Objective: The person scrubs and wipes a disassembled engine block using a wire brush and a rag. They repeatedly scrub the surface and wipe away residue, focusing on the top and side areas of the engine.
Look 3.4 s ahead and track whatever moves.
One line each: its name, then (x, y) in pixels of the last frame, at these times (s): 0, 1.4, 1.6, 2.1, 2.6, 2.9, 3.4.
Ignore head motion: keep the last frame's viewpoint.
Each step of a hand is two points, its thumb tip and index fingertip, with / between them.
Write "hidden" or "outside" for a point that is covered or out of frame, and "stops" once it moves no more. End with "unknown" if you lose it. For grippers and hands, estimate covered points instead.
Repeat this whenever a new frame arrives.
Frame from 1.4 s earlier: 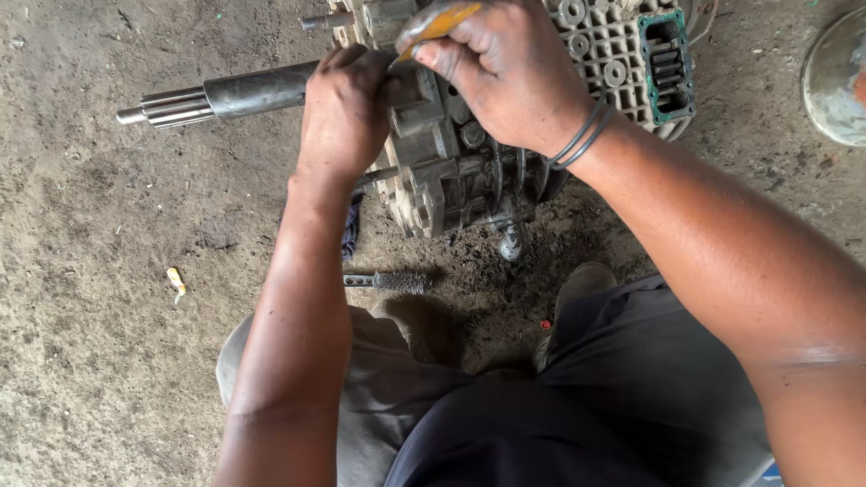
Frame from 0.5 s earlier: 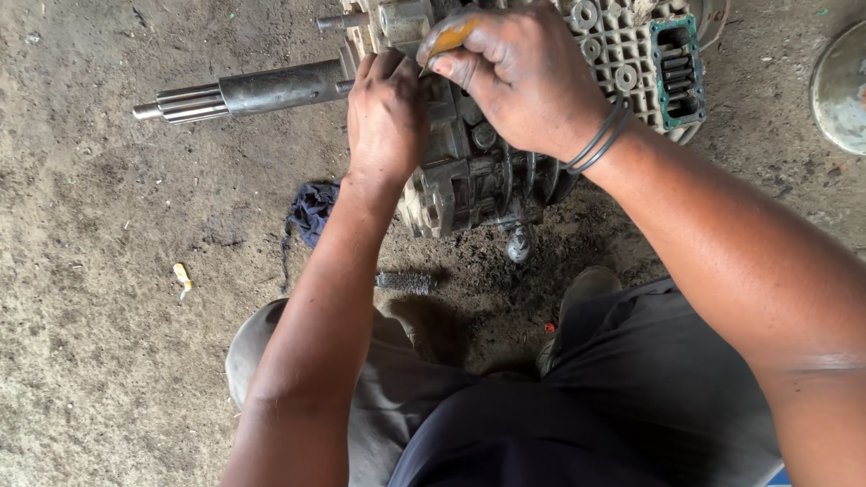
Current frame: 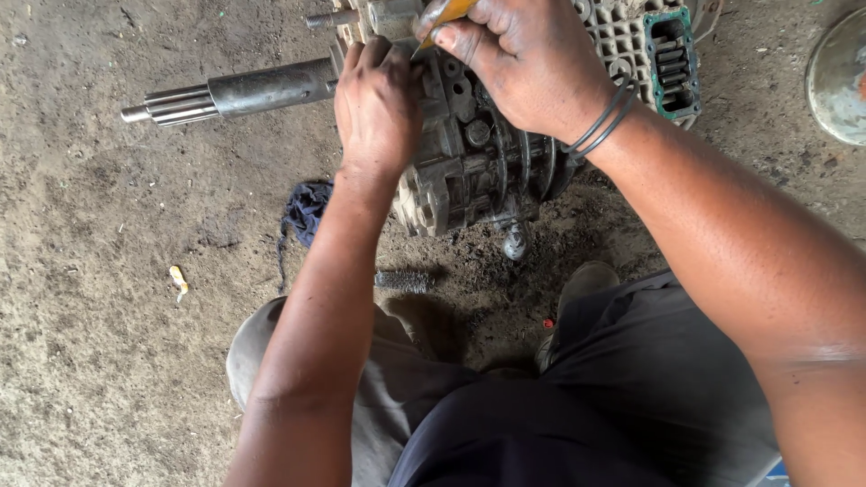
yellow hacksaw blade scraper: (441, 22) (440, 40) (438, 39) (434, 49) (437, 28) (435, 46) (437, 25)
left hand: (412, 64)/(407, 53) (428, 95)/(415, 104) (431, 91)/(417, 103) (428, 94)/(419, 104) (410, 67)/(406, 71) (423, 97)/(422, 87) (396, 61)/(389, 61)
right hand: (455, 36)/(442, 36) (460, 25)/(460, 28) (459, 35)/(448, 33) (453, 39)/(448, 41) (441, 51)/(444, 41) (455, 35)/(448, 33) (451, 40)/(442, 34)

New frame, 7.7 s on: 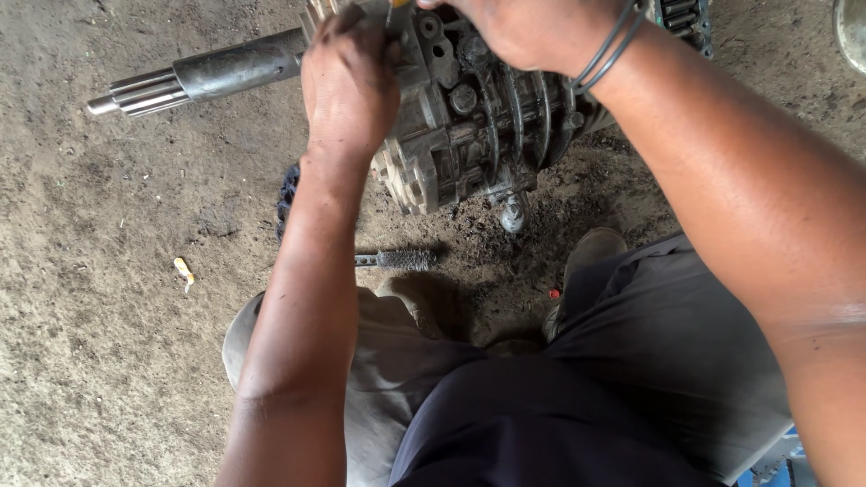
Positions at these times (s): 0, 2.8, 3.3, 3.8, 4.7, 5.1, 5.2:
yellow hacksaw blade scraper: (398, 8) (393, 8) (397, 14) (396, 12) (377, 15) (378, 23) (380, 25)
left hand: (387, 34)/(383, 48) (391, 24)/(381, 35) (398, 33)/(386, 39) (389, 41)/(388, 54) (380, 48)/(380, 61) (408, 64)/(398, 64) (401, 63)/(392, 60)

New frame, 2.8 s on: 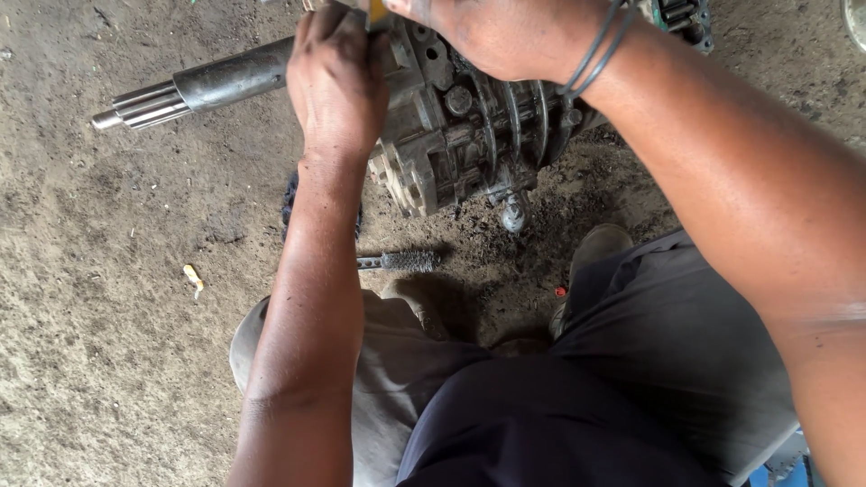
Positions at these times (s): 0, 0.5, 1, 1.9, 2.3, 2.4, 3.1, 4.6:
yellow hacksaw blade scraper: (377, 9) (382, 15) (381, 13) (359, 18) (360, 26) (363, 28) (347, 23) (384, 22)
left hand: (376, 26)/(368, 37) (383, 35)/(372, 41) (376, 43)/(376, 55) (367, 50)/(368, 63) (395, 65)/(385, 65) (388, 64)/(378, 62) (360, 85)/(349, 88) (368, 95)/(363, 94)

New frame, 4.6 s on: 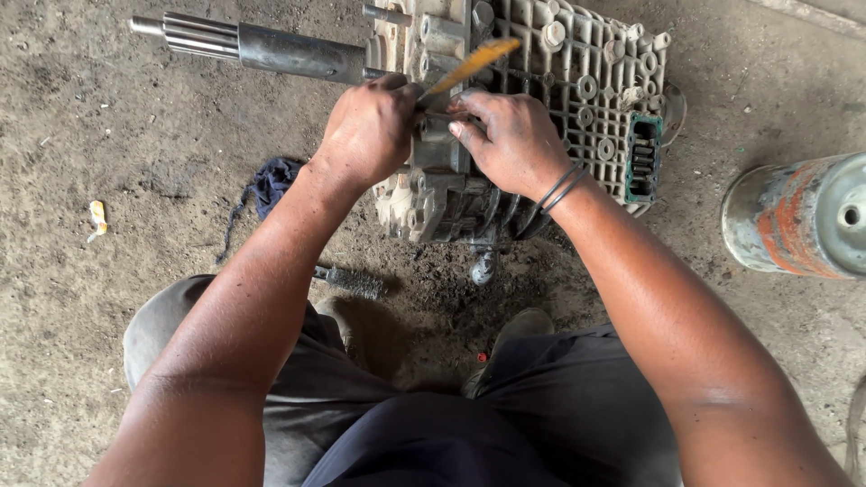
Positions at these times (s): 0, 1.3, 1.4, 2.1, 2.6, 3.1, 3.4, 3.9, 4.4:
yellow hacksaw blade scraper: (464, 70) (438, 50) (412, 43) (429, 43) (460, 101) (434, 111) (433, 125) (412, 148) (435, 183)
left hand: (419, 114)/(413, 110) (413, 123)/(407, 123) (415, 123)/(411, 124) (414, 111)/(408, 116) (418, 112)/(411, 113) (411, 116)/(409, 108) (407, 120)/(409, 113) (400, 113)/(413, 106) (413, 123)/(413, 126)

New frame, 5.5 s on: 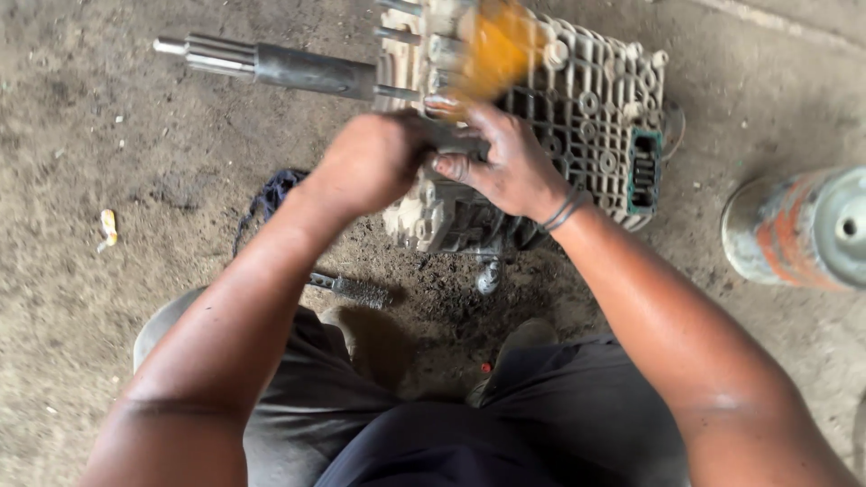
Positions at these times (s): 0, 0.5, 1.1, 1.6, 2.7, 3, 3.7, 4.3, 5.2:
yellow hacksaw blade scraper: (480, 74) (593, 105) (647, 119) (645, 190) (573, 118) (625, 24) (597, 17) (569, 2) (550, 117)
dark blue rag: (296, 189) (296, 189) (291, 157) (317, 162) (350, 138) (274, 89) (458, 78) (486, 68) (519, 196)
left hand: (419, 145)/(421, 149) (255, 105)/(226, 80) (295, 203)/(307, 165) (309, 182)/(312, 148) (411, 142)/(404, 130) (275, 66)/(262, 47) (429, 103)/(429, 61) (448, 80)/(459, 53) (522, 213)/(528, 146)
right hand: (442, 160)/(431, 111) (520, 59)/(516, 24) (606, 101)/(590, 86) (579, 172)/(564, 162) (540, 134)/(524, 142) (586, 54)/(564, 77) (559, 55)/(548, 83) (548, 51)/(544, 91) (515, 158)/(486, 159)

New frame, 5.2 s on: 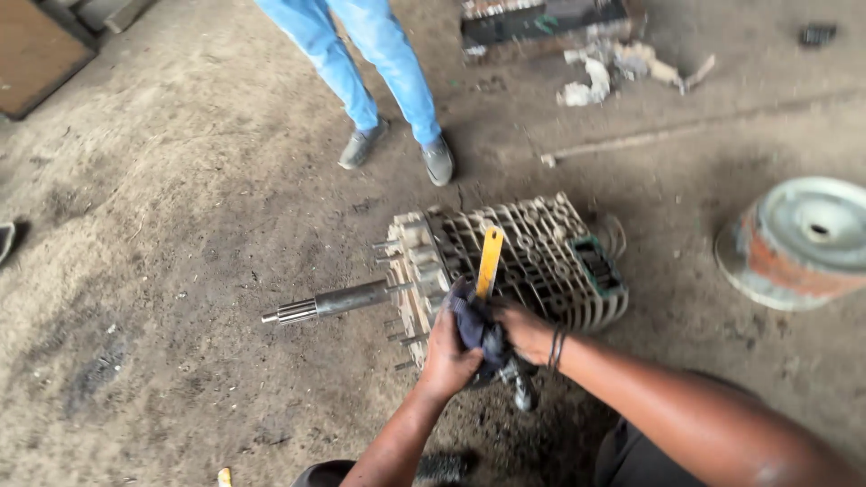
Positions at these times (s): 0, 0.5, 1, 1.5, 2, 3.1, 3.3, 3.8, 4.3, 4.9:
yellow hacksaw blade scraper: (487, 273) (440, 258) (448, 245) (361, 258) (446, 219) (447, 267) (427, 276) (440, 222) (366, 237) (454, 257)
dark blue rag: (475, 327) (436, 312) (458, 291) (460, 307) (488, 258) (475, 310) (460, 310) (454, 264) (377, 273) (443, 295)
left hand: (488, 338)/(467, 296) (442, 302)/(430, 281) (466, 310)/(464, 290) (385, 262)/(408, 266) (454, 271)/(452, 262) (454, 295)/(458, 282) (437, 297)/(465, 293) (448, 292)/(468, 295) (392, 277)/(407, 284) (443, 294)/(443, 290)
right hand: (476, 306)/(463, 314) (453, 303)/(442, 300) (466, 296)/(456, 295) (473, 295)/(461, 284) (495, 261)/(486, 253) (461, 328)/(455, 321) (448, 325)/(438, 312) (468, 294)/(459, 271) (439, 337)/(434, 316) (465, 289)/(451, 298)

